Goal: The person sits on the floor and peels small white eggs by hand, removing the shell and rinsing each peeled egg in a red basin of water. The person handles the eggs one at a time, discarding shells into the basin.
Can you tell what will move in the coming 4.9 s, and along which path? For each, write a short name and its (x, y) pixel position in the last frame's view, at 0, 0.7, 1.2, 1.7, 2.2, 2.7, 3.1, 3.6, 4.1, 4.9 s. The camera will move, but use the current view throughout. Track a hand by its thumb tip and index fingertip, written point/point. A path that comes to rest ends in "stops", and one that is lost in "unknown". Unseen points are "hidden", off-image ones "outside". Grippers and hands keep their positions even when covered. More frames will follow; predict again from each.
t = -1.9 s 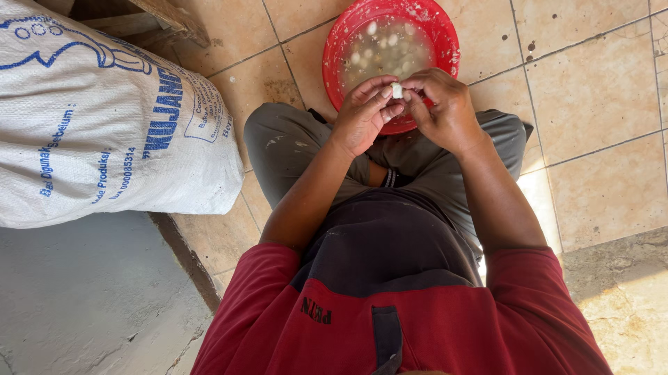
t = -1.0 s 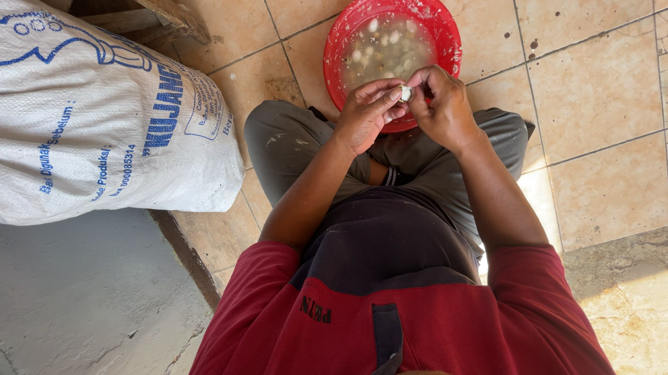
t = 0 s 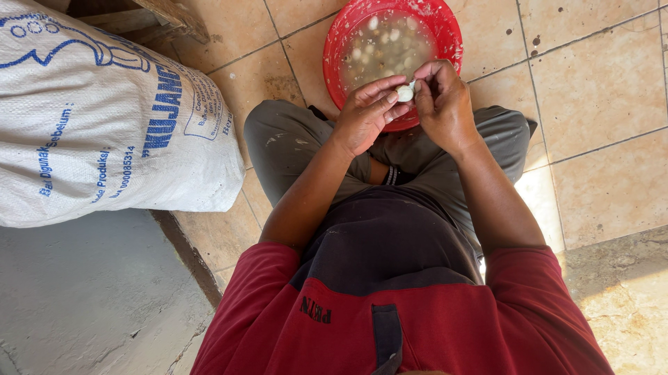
right hand: (418, 82)/(420, 74) (427, 81)/(419, 79) (417, 86)/(415, 83) (415, 94)/(413, 89) (400, 98)/(405, 87) (413, 85)/(414, 78) (401, 98)/(404, 88) (411, 89)/(412, 82) (440, 75)/(428, 65) (410, 93)/(412, 87)

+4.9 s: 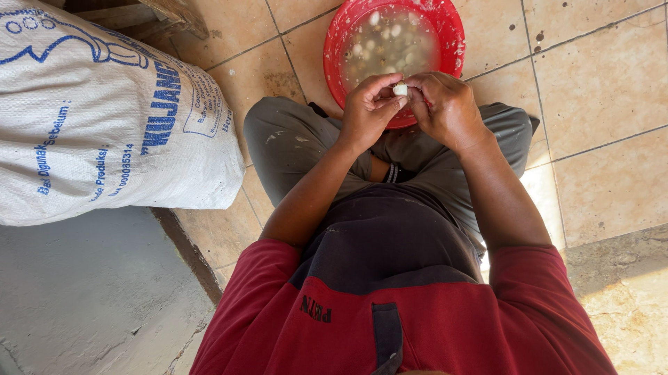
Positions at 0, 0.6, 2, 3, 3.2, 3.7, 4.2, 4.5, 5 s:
left hand: (404, 99)/(401, 76) (406, 101)/(406, 79) (386, 85)/(394, 70) (395, 93)/(397, 81) (392, 90)/(403, 78) (392, 96)/(402, 80) (403, 100)/(409, 86) (402, 101)/(405, 75) (395, 87)/(400, 63)
right hand: (411, 90)/(413, 83) (413, 88)/(414, 80) (405, 93)/(410, 84) (418, 87)/(418, 81) (420, 89)/(419, 84) (437, 76)/(429, 77) (410, 96)/(414, 86) (422, 80)/(424, 79) (425, 56)/(425, 52)

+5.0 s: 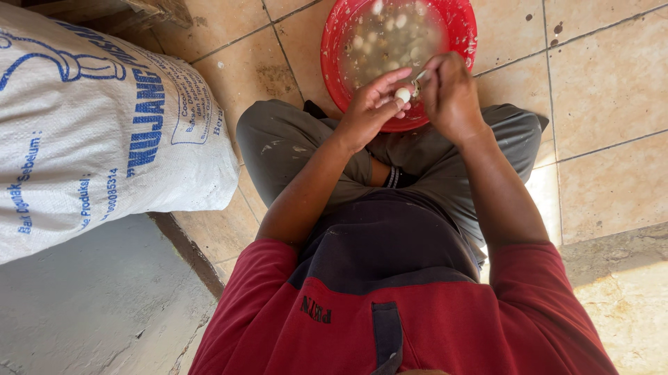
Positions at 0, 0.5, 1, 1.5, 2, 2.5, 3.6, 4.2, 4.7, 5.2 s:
small quail egg: (403, 95) (357, 38) hidden hidden hidden hidden hidden hidden hidden hidden
small quail egg: hidden hidden hidden hidden (388, 88) (384, 87) (390, 97) (393, 93) (394, 101) (396, 100)
left hand: (399, 102)/(404, 75) (361, 42)/(351, 32) (368, 93)/(374, 84) (372, 67)/(369, 55) (388, 93)/(386, 74) (378, 89)/(379, 75) (391, 104)/(390, 86) (390, 102)/(396, 80) (391, 105)/(393, 90) (394, 106)/(395, 91)
right hand: (432, 74)/(432, 70) (412, 51)/(411, 48) (404, 70)/(402, 53) (394, 85)/(393, 77) (388, 102)/(384, 79) (392, 95)/(388, 84) (401, 101)/(404, 97) (427, 80)/(424, 77) (405, 104)/(402, 97) (409, 94)/(412, 93)

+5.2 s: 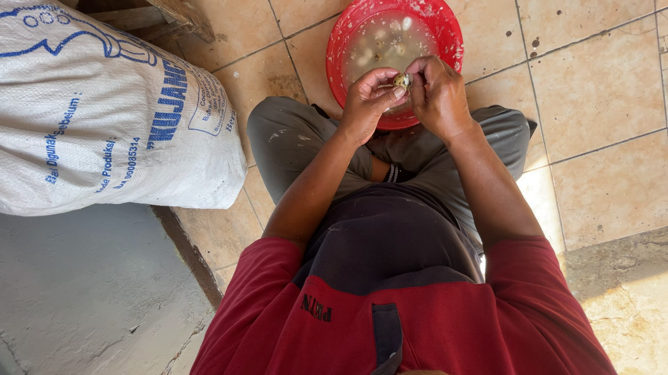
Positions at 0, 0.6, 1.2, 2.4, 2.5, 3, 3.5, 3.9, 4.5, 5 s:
left hand: (399, 89)/(401, 76) (390, 83)/(399, 76) (389, 82)/(391, 70) (386, 80)/(392, 69) (387, 81)/(392, 71) (393, 87)/(398, 74) (394, 88)/(396, 73) (393, 90)/(399, 76) (397, 92)/(402, 80) (401, 92)/(406, 83)
right hand: (414, 74)/(416, 71) (414, 79)/(411, 74) (408, 79)/(405, 74) (410, 79)/(413, 75) (406, 83)/(408, 76) (422, 67)/(421, 69) (411, 81)/(411, 76) (427, 73)/(425, 71) (414, 84)/(413, 78) (412, 92)/(412, 81)

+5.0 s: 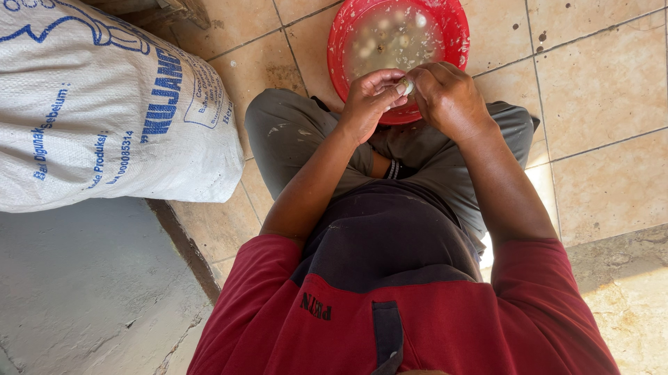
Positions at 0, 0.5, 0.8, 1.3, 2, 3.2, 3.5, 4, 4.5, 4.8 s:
left hand: (401, 86)/(406, 77) (397, 93)/(402, 75) (395, 90)/(399, 72) (404, 97)/(410, 79) (393, 84)/(401, 66) (409, 95)/(409, 73) (411, 96)/(413, 73) (394, 82)/(406, 74) (393, 81)/(393, 73) (392, 80)/(390, 76)
right hand: (413, 87)/(413, 75) (423, 73)/(424, 69) (416, 81)/(419, 73) (423, 82)/(422, 79) (426, 65)/(431, 59) (416, 81)/(416, 75) (421, 77)/(421, 73) (432, 68)/(432, 65) (401, 88)/(406, 79) (402, 88)/(405, 80)

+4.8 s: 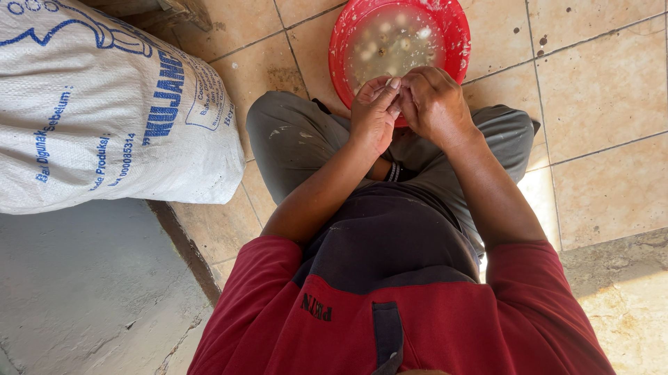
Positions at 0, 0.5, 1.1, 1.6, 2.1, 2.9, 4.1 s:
small quail egg: (398, 86) (401, 88) (401, 88) (399, 88) (394, 87) (397, 87) (383, 65)
left hand: (393, 82)/(390, 78) (394, 85)/(396, 81) (396, 85)/(393, 82) (402, 91)/(405, 79) (389, 86)/(398, 69) (396, 89)/(403, 71) (380, 69)/(389, 59)
right hand: (403, 91)/(406, 82) (410, 87)/(415, 80) (408, 89)/(415, 82) (418, 88)/(420, 81) (443, 82)/(435, 80) (407, 100)/(415, 94) (404, 45)/(400, 38)

